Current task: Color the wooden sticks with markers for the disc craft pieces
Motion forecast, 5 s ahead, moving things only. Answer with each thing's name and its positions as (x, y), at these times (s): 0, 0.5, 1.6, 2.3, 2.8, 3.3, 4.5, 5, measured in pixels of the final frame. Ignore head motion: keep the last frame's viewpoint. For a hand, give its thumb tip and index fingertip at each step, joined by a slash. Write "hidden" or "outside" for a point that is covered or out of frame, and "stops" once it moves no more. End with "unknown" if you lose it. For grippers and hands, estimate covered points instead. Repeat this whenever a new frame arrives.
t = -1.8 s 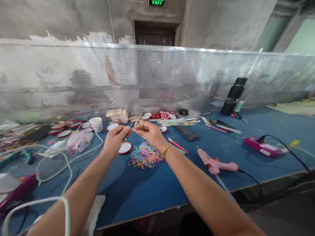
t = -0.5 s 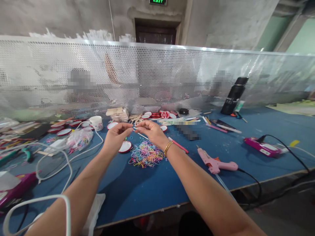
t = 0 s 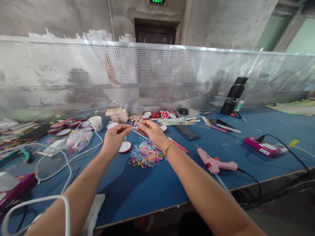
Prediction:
pink hot glue gun: (214, 165) (214, 165) hidden (210, 159) (168, 163) (163, 165) stops
small wooden stick: (134, 127) (134, 127) (135, 128) (140, 137) (141, 143) stops
left hand: (134, 129)/(133, 128) (132, 128)/(132, 127) (136, 133)/(135, 127) (140, 143)/(141, 134) (139, 147)/(142, 142) stops
right hand: (138, 125)/(137, 126) (136, 126)/(136, 128) (155, 113)/(153, 119) (221, 161)/(211, 156) (165, 181)/(161, 173) (163, 183)/(156, 173) (162, 182)/(158, 176) (161, 182)/(157, 176)

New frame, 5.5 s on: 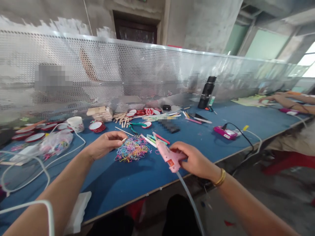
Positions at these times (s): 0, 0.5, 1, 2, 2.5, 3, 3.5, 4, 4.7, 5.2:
pink hot glue gun: (170, 157) (197, 143) (199, 147) stops
small wooden stick: (124, 140) (123, 141) (119, 138) (106, 133) (112, 136) stops
red-rimmed white disc: (110, 147) (110, 147) (110, 147) (105, 147) (123, 145) (117, 155) stops
left hand: (122, 143)/(125, 139) (122, 143)/(125, 140) (119, 142)/(121, 138) (105, 137)/(108, 131) (110, 141)/(114, 136) (111, 141)/(113, 136) (109, 140)/(113, 136) (109, 140)/(113, 136) (109, 140)/(114, 135) (107, 138)/(113, 134)
right hand: (179, 162)/(169, 152) (204, 144)/(197, 138) (193, 139)/(189, 131) (103, 151)/(112, 140) (134, 154)/(135, 135) (132, 164)/(130, 145) (133, 166)/(130, 148) stops

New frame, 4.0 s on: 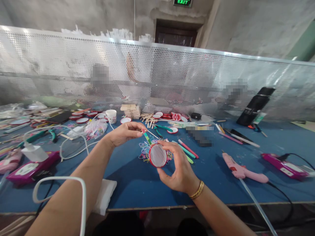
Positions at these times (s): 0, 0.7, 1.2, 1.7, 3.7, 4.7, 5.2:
red-rimmed white disc: (158, 155) (158, 155) (159, 154) (167, 144) hidden (129, 121) (129, 121)
left hand: (142, 135)/(145, 132) (142, 136)/(147, 131) (141, 133)/(146, 130) (142, 136)/(136, 140) (145, 160)/(152, 159) (148, 141)/(145, 141) (152, 151)/(151, 142)
right hand: (161, 167)/(162, 149) (161, 167)/(162, 149) (161, 166)/(163, 149) (163, 150)/(169, 137) unknown

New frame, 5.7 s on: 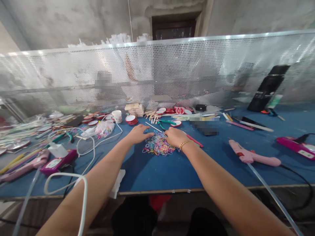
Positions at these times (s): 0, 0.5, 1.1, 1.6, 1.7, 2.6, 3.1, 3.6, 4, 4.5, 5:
left hand: (153, 134)/(150, 130) (156, 140)/(157, 131) (154, 142)/(157, 130) (159, 146)/(161, 141) (156, 143)/(158, 141) (153, 139)/(153, 136) (150, 136)/(151, 135) (154, 141)/(155, 137) (154, 137)/(154, 135) (155, 140)/(156, 139) (155, 141)/(157, 139)
right hand: (167, 137)/(165, 137) (166, 136)/(166, 135) (163, 132)/(162, 130) (167, 132)/(164, 131) (168, 132)/(164, 132) (161, 136)/(161, 136) (165, 138)/(165, 138) (158, 142)/(157, 142) (163, 127)/(166, 124) (158, 126)/(161, 119) (157, 120)/(160, 113)

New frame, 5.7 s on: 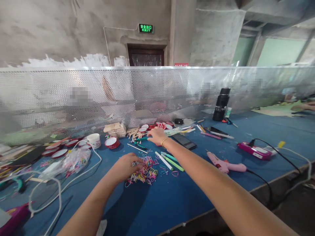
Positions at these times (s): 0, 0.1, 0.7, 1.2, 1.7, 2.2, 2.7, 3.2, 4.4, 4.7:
red-rimmed white disc: hidden (158, 142) (142, 153) (141, 161) (145, 153) (148, 146) (141, 155) (140, 156) (140, 162) (140, 162)
left hand: (143, 165)/(144, 164) (143, 164)/(144, 163) (138, 150)/(139, 152) (142, 158)/(142, 150) (164, 173)/(164, 154) (132, 142)/(132, 153) (141, 152)/(141, 144) (137, 152)/(143, 151) (143, 157)/(143, 156) (143, 160)/(142, 158)
right hand: (148, 139)/(148, 137) (154, 140)/(153, 139) (148, 156)/(146, 156) (147, 159)/(146, 152) unknown

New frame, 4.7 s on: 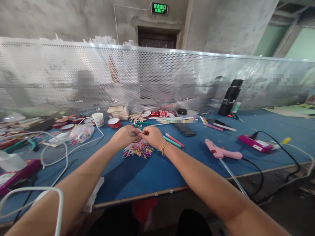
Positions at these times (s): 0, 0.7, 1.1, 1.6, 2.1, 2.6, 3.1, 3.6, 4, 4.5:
red-rimmed white disc: (137, 137) (137, 138) (137, 138) (131, 137) (137, 134) (133, 129) (134, 130) (135, 133) (135, 136) (135, 136)
left hand: (140, 138)/(139, 136) (139, 138)/(137, 139) (140, 134)/(139, 137) (132, 131)/(134, 135) (139, 131)/(140, 131) (135, 129)/(135, 121) (136, 130)/(134, 124) (138, 134)/(138, 127) (138, 138)/(138, 131) (139, 137)/(138, 132)
right hand: (139, 134)/(142, 138) (138, 136)/(141, 138) (140, 131)/(141, 133) (139, 132)/(140, 135) (143, 125)/(140, 117) (138, 135)/(138, 118) (136, 137)/(135, 121) (136, 141)/(136, 126) (136, 144)/(136, 129) (137, 144)/(137, 131)

